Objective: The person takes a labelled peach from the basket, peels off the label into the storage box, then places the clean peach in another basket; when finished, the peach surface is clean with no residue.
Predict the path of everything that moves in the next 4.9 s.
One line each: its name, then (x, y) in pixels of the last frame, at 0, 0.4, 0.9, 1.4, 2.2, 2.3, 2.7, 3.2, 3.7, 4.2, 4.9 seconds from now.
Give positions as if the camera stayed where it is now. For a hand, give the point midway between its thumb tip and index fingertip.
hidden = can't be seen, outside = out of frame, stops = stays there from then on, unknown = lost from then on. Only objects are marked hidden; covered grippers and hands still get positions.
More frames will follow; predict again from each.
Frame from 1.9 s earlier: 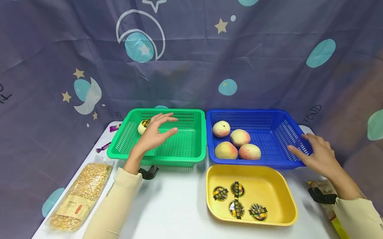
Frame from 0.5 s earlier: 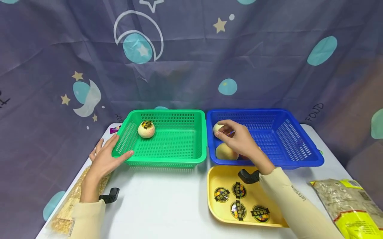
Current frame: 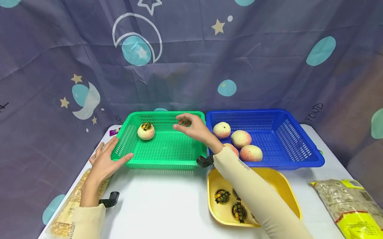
pale yellow peach: (146, 132) (146, 132) (146, 132) (146, 131) (145, 133) (145, 133) (144, 133) (143, 135) (145, 139) (151, 133) (171, 131)
round black and yellow fruit label: (147, 126) (147, 126) (147, 126) (148, 126) (148, 126) (147, 125) (146, 126) (145, 128) (146, 132) (152, 126) (172, 123)
right hand: (180, 124) (169, 121) (161, 124) (153, 129) (150, 131) (149, 132) (149, 132) (147, 131) (148, 137) (153, 132) (172, 130)

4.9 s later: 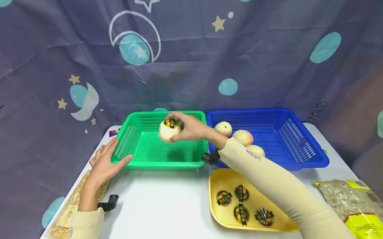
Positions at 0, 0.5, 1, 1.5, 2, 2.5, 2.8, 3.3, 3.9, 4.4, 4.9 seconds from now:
pale yellow peach: (170, 131) (179, 163) (181, 192) (178, 199) (183, 202) (184, 200) (182, 199) (182, 200) (182, 200) (183, 200) (181, 205)
round black and yellow fruit label: (171, 123) (180, 154) (180, 183) (177, 192) (184, 195) (186, 195) (211, 179) (257, 188) (258, 192) (260, 196) (260, 196)
left hand: (128, 146) (139, 147) (169, 178) (176, 189) (188, 194) (189, 198) (187, 198) (187, 197) (187, 197) (188, 197) (186, 201)
right hand: (172, 131) (181, 164) (182, 192) (179, 197) (187, 196) (192, 188) (217, 173) (265, 184) (267, 192) (273, 194) (304, 161)

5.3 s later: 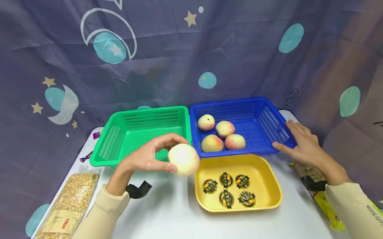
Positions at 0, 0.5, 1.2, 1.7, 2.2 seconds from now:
pale yellow peach: (184, 160) (219, 116) (243, 119) (244, 125) (263, 135)
left hand: (189, 157) (223, 114) (253, 116) (254, 123) (255, 133)

